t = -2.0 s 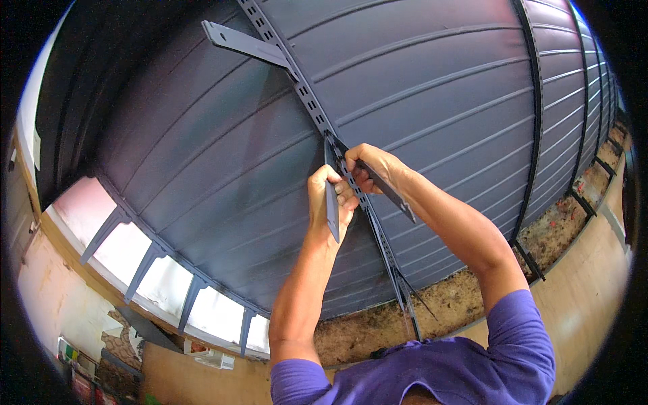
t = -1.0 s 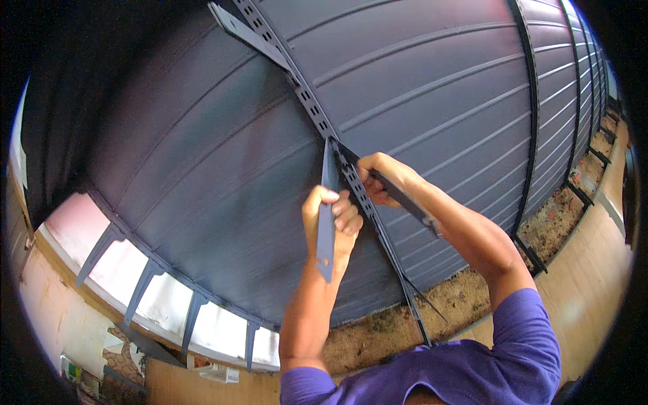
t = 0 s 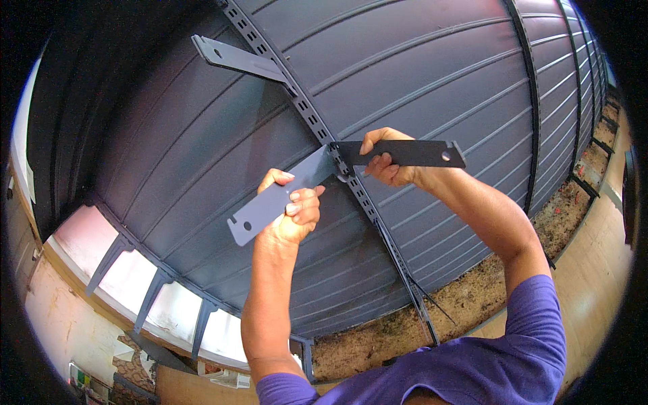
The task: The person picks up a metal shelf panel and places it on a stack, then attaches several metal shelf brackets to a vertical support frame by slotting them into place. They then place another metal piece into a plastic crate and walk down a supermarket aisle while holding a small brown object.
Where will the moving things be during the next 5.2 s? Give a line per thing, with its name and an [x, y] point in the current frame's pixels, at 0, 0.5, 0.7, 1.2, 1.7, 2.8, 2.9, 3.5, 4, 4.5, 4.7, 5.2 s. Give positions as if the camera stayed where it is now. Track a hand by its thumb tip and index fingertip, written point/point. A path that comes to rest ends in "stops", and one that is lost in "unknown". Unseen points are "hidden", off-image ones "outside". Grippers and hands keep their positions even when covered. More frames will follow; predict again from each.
grey metal shelf bracket: [280, 196] [268, 188] [277, 210] [368, 265] [388, 297] [524, 361] [526, 372] [527, 387] [523, 391] [522, 392] [521, 391] [524, 385]
dark grey metal shelf bracket: [401, 153] [392, 140] [409, 159] [418, 242] [398, 301] [524, 361] [526, 372] [527, 387] [523, 391] [522, 392] [521, 391] [524, 385]
left hand: [288, 178]/[327, 189] [280, 166]/[296, 179] [286, 187]/[308, 195] [374, 281]/[370, 252] [389, 326]/[391, 298] [363, 341]/[369, 335] [358, 332]/[362, 329] [376, 279]/[390, 291] [408, 271]/[400, 277] [407, 272]/[398, 279] [407, 276]/[398, 283] [392, 258]/[384, 264]
right hand: [364, 151]/[371, 160] [353, 136]/[367, 150] [370, 154]/[384, 169] [411, 246]/[411, 237] [395, 305]/[388, 296] [528, 350]/[528, 354] [533, 362]/[532, 365] [534, 382]/[530, 383] [531, 386]/[527, 387] [529, 388]/[525, 389] [530, 385]/[526, 386] [532, 377]/[528, 381]

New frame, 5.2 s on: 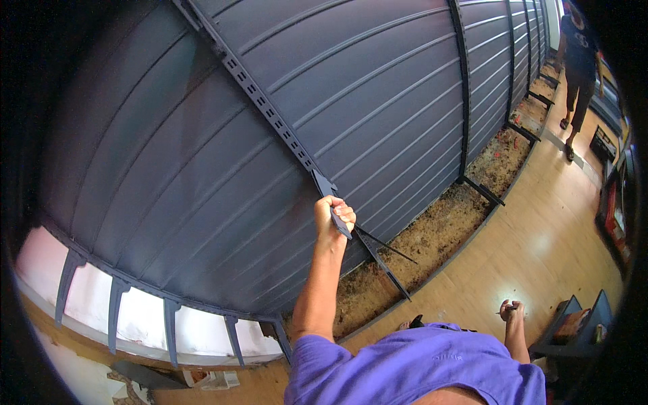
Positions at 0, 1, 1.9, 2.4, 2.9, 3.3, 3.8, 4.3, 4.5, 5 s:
grey metal shelf bracket: [509, 309] [501, 300] [460, 255] [368, 226] [358, 234] [355, 242] [375, 242] [440, 239] [454, 235] [472, 221]
dark grey metal shelf bracket: [509, 309] [501, 300] [460, 255] [368, 226] [360, 234] [357, 242] [375, 242] [440, 239] [454, 235] [472, 221]
grey metal shelf bracket: [332, 206] [323, 212] [336, 221] [328, 229] [328, 229] [331, 227] [333, 227] [321, 225] [327, 227] [345, 215]
left hand: [339, 200]/[332, 206] [329, 216]/[334, 216] [336, 217]/[355, 225] [317, 233]/[351, 233] [332, 235]/[347, 231] [333, 240]/[352, 235] [348, 229]/[346, 230] [335, 229]/[334, 232] [338, 236]/[337, 235] [349, 230]/[347, 228]
right hand: [515, 300]/[512, 305] [505, 293]/[505, 299] [454, 244]/[457, 249] [357, 227]/[359, 231] [346, 239]/[354, 233] [346, 244]/[356, 239] [366, 243]/[376, 240] [433, 241]/[437, 240] [447, 237]/[449, 241] [464, 222]/[466, 227]

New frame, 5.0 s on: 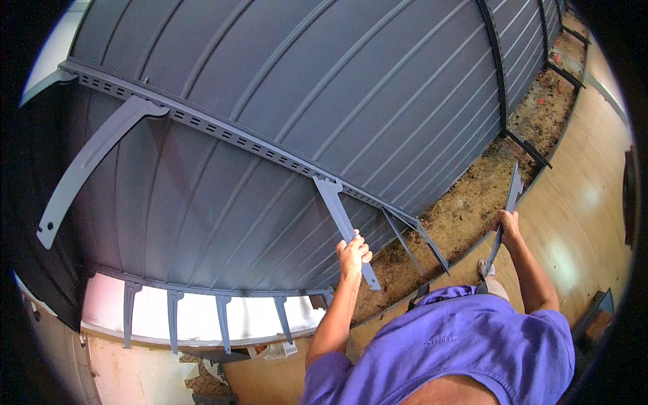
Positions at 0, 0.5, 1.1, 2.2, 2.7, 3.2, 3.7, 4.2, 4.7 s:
grey metal shelf bracket: [507, 213] [512, 200] [506, 201] [591, 249] hidden hidden hidden hidden hidden
dark grey metal shelf bracket: [507, 213] [512, 200] [506, 201] [591, 249] hidden hidden hidden hidden hidden
grey metal shelf bracket: [345, 232] [317, 234] [315, 235] [548, 210] [609, 164] hidden hidden hidden hidden
left hand: [360, 236]/[359, 233] [325, 244]/[326, 241] [321, 242]/[326, 239] [549, 225]/[547, 223] [610, 172]/[607, 176] unknown
right hand: [499, 214]/[500, 220] [506, 198]/[507, 206] [500, 199]/[501, 205] [590, 252]/[591, 247] unknown

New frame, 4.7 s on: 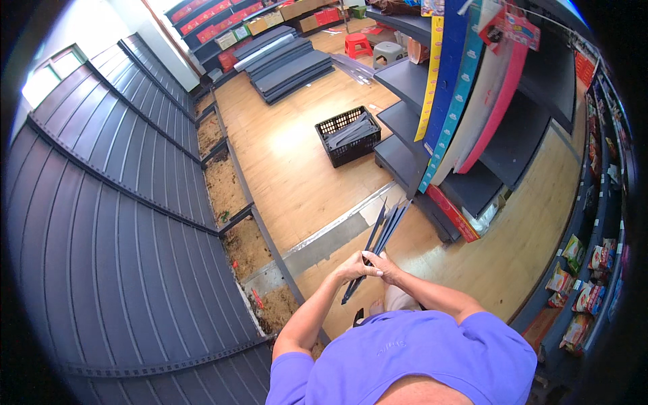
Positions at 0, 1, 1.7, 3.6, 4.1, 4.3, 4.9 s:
grey metal shelf bracket: [379, 248] [337, 145] [329, 128] hidden hidden hidden hidden
dark grey metal shelf bracket: [379, 248] [337, 145] [329, 128] hidden hidden hidden hidden
grey metal shelf bracket: [369, 248] [337, 145] [329, 128] hidden hidden hidden hidden
left hand: [381, 275]/[379, 266] [341, 145]/[340, 150] [317, 129]/[317, 139] [315, 167]/[321, 170] [330, 178]/[333, 182] [337, 173]/[340, 178] [395, 235]/[397, 238]
right hand: [367, 253]/[363, 256] [336, 145]/[332, 153] [326, 128]/[325, 131] [371, 125]/[371, 123] [337, 122]/[335, 123] [336, 127]/[333, 129] [352, 150]/[351, 150]

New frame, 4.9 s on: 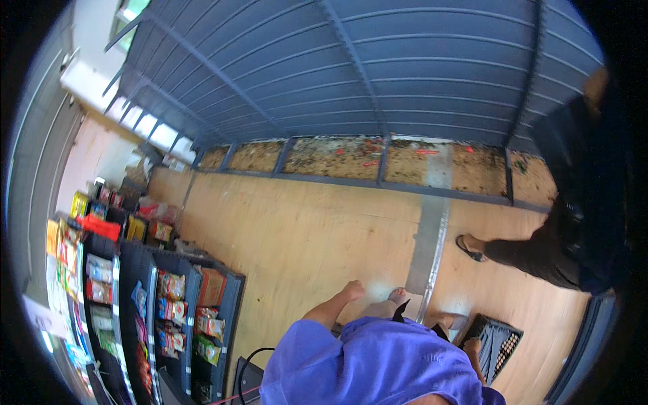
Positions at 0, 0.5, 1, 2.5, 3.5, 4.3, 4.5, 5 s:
left hand: [359, 294]/[357, 294] [331, 301]/[332, 301] [316, 306]/[316, 305] [242, 255]/[244, 257] [193, 210]/[196, 211] [188, 163]/[188, 164] [195, 155]/[195, 157] [206, 152]/[206, 154]
right hand: [466, 342]/[468, 342] [451, 278]/[462, 263] [420, 211]/[425, 198] [281, 181]/[284, 179] [233, 183]/[236, 184] [219, 168]/[220, 167] [216, 164]/[219, 165] [209, 150]/[217, 151]

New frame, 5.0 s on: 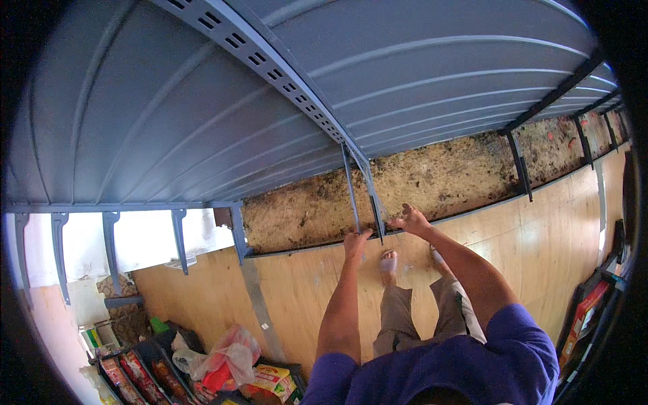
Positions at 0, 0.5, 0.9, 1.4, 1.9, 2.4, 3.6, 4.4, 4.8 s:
grey metal shelf bracket: [351, 190] [350, 189] [353, 191] [353, 191] [351, 191] [357, 190] [349, 276] [310, 360] [276, 351]
dark grey metal shelf bracket: [371, 187] [362, 188] [365, 186] [367, 186] [371, 184] [368, 191] [385, 279] [366, 329] [303, 343]
left hand: [369, 230]/[365, 236] [367, 228]/[366, 232] [370, 231]/[371, 233] [370, 233]/[372, 238] [369, 230]/[367, 237] [379, 232]/[382, 236] [348, 296]/[342, 298] [322, 343]/[331, 354] [298, 343]/[304, 352]
right hand: [393, 221]/[403, 210] [361, 213]/[368, 216] [373, 211]/[378, 215] [377, 214]/[382, 213] [384, 208]/[390, 211] [377, 221]/[382, 225] [386, 259]/[378, 278] [363, 304]/[363, 317] [306, 328]/[311, 337]

